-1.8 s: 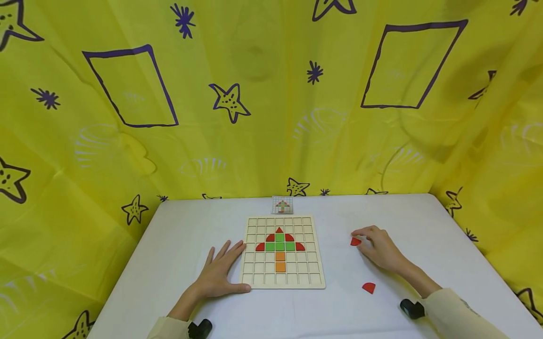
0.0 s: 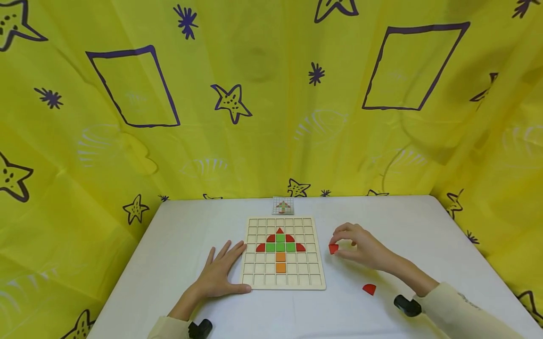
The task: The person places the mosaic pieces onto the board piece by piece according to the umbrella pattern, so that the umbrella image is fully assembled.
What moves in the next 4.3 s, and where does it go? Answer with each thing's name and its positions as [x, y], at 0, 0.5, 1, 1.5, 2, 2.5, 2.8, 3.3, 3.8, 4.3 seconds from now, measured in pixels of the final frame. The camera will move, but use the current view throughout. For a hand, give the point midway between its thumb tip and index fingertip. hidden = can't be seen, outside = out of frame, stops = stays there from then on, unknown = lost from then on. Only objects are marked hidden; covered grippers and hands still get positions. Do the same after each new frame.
red quarter-circle mosaic piece: [333, 249] [306, 259] [284, 271] [281, 277] stops
right hand: [338, 252] [309, 263] [287, 273] [284, 280] [284, 282] [283, 282] [290, 277] [327, 272] [357, 279] [374, 294]

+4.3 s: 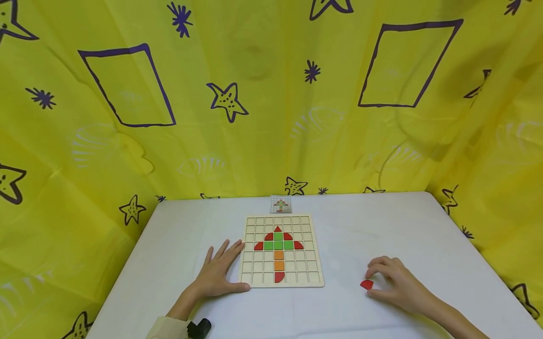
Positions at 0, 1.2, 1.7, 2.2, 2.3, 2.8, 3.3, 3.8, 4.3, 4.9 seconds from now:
red quarter-circle mosaic piece: [367, 284] [368, 281] [366, 281] [364, 280] [362, 278] [333, 266] [298, 259] [274, 269] [269, 277] [268, 276]
right hand: [372, 290] [371, 283] [371, 284] [372, 284] [369, 283] [341, 270] [304, 263] [280, 275] [275, 281] [274, 281]

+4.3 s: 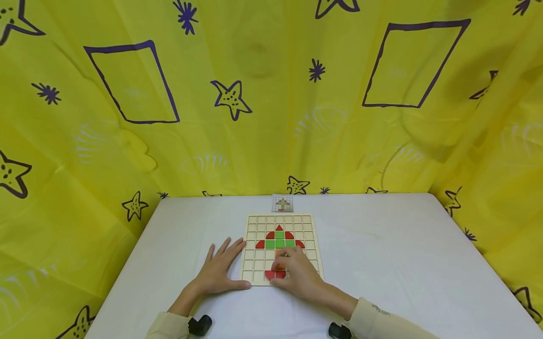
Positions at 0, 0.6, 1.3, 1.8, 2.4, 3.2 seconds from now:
left hand: [253, 263] [253, 263] [253, 263] [252, 262] [238, 238] [213, 234]
right hand: [276, 280] [275, 280] [276, 279] [275, 273] [282, 241] [344, 230]

